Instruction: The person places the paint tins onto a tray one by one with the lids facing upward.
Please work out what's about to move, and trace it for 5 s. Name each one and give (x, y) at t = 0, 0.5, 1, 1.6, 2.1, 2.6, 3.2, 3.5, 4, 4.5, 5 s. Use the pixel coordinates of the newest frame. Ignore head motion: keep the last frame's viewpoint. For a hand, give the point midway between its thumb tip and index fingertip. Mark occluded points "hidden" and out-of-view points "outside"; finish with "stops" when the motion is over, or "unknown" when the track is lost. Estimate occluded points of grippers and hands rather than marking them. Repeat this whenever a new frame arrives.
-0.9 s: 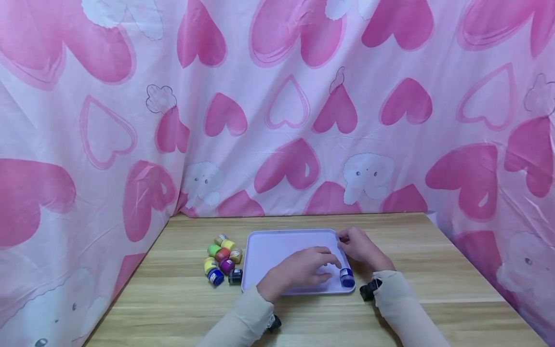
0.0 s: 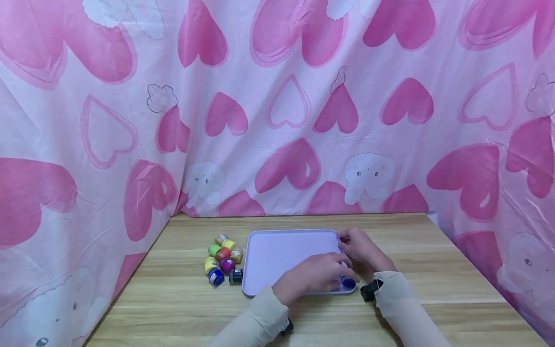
paint tin with purple lid: (348, 281) (347, 280) (338, 271) (304, 245) (276, 233) (263, 237) stops
left hand: (350, 285) (350, 283) (344, 275) (311, 247) (283, 235) (268, 238) (265, 235) (258, 229) (236, 228) (223, 230) (222, 238)

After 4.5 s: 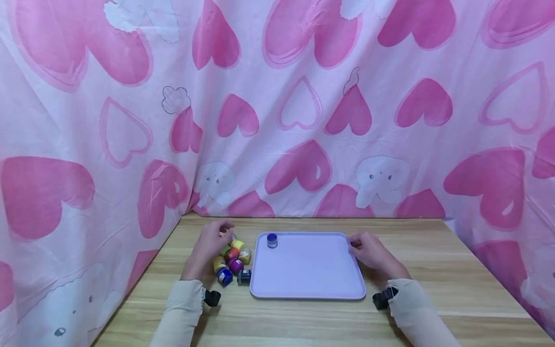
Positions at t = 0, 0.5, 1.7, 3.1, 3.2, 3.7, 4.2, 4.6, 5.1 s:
paint tin with ochre lid: (229, 235) (228, 238) (227, 236) (252, 232) (254, 233) (259, 234) (263, 238) stops
left hand: (232, 230) (231, 238) (231, 236) (256, 234) (258, 234) (264, 237) (267, 240) (268, 241) (263, 234)

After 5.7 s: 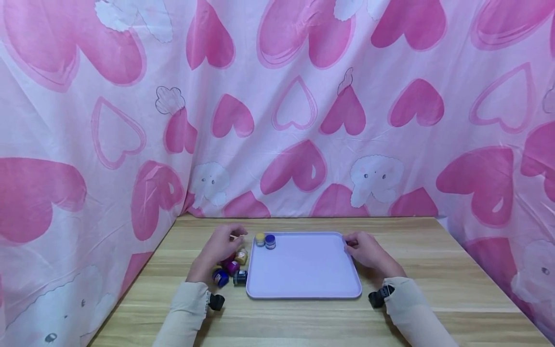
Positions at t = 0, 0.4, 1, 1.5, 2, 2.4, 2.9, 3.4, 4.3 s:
paint tin with yellow lid: (235, 246) (235, 246) (236, 242) (238, 238) (244, 238) (250, 240) (252, 243) (255, 246) (259, 247)
left hand: (244, 237) (238, 242) (238, 243) (241, 238) (248, 238) (252, 242) (255, 244) (257, 247) (262, 249)

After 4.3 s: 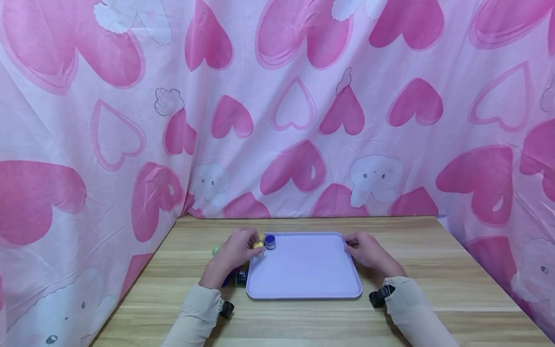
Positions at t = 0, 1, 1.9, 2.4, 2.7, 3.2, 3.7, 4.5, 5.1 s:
paint tin with ochre lid: (241, 259) (241, 259) (241, 259) (242, 259) (242, 257) (242, 246) (255, 237) (270, 246) (270, 247)
left hand: (261, 249) (253, 239) (244, 248) (243, 258) (244, 258) (247, 250) (259, 237) (274, 249) (272, 248)

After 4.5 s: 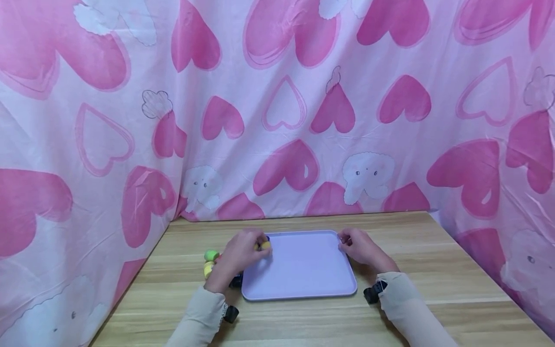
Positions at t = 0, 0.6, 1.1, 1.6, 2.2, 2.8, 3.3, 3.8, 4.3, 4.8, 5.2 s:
paint tin with green lid: (211, 255) (211, 255) (211, 255) (211, 255) (211, 255) (211, 255) (211, 255) (213, 252) (214, 249) (221, 244) (232, 239)
left hand: (268, 249) (267, 248) (266, 247) (256, 239) (232, 243) (221, 252) (215, 256) (212, 255) (215, 251) (221, 242) (232, 236)

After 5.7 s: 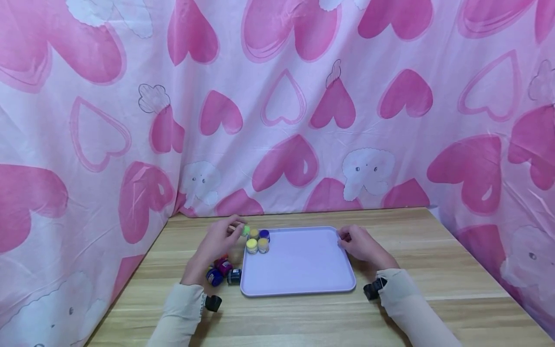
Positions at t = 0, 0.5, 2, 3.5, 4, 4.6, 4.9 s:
paint tin with green lid: (244, 230) (256, 229) (275, 233) stops
left hand: (245, 226) (259, 229) (279, 235) (258, 238) (237, 239) (230, 250) (229, 255)

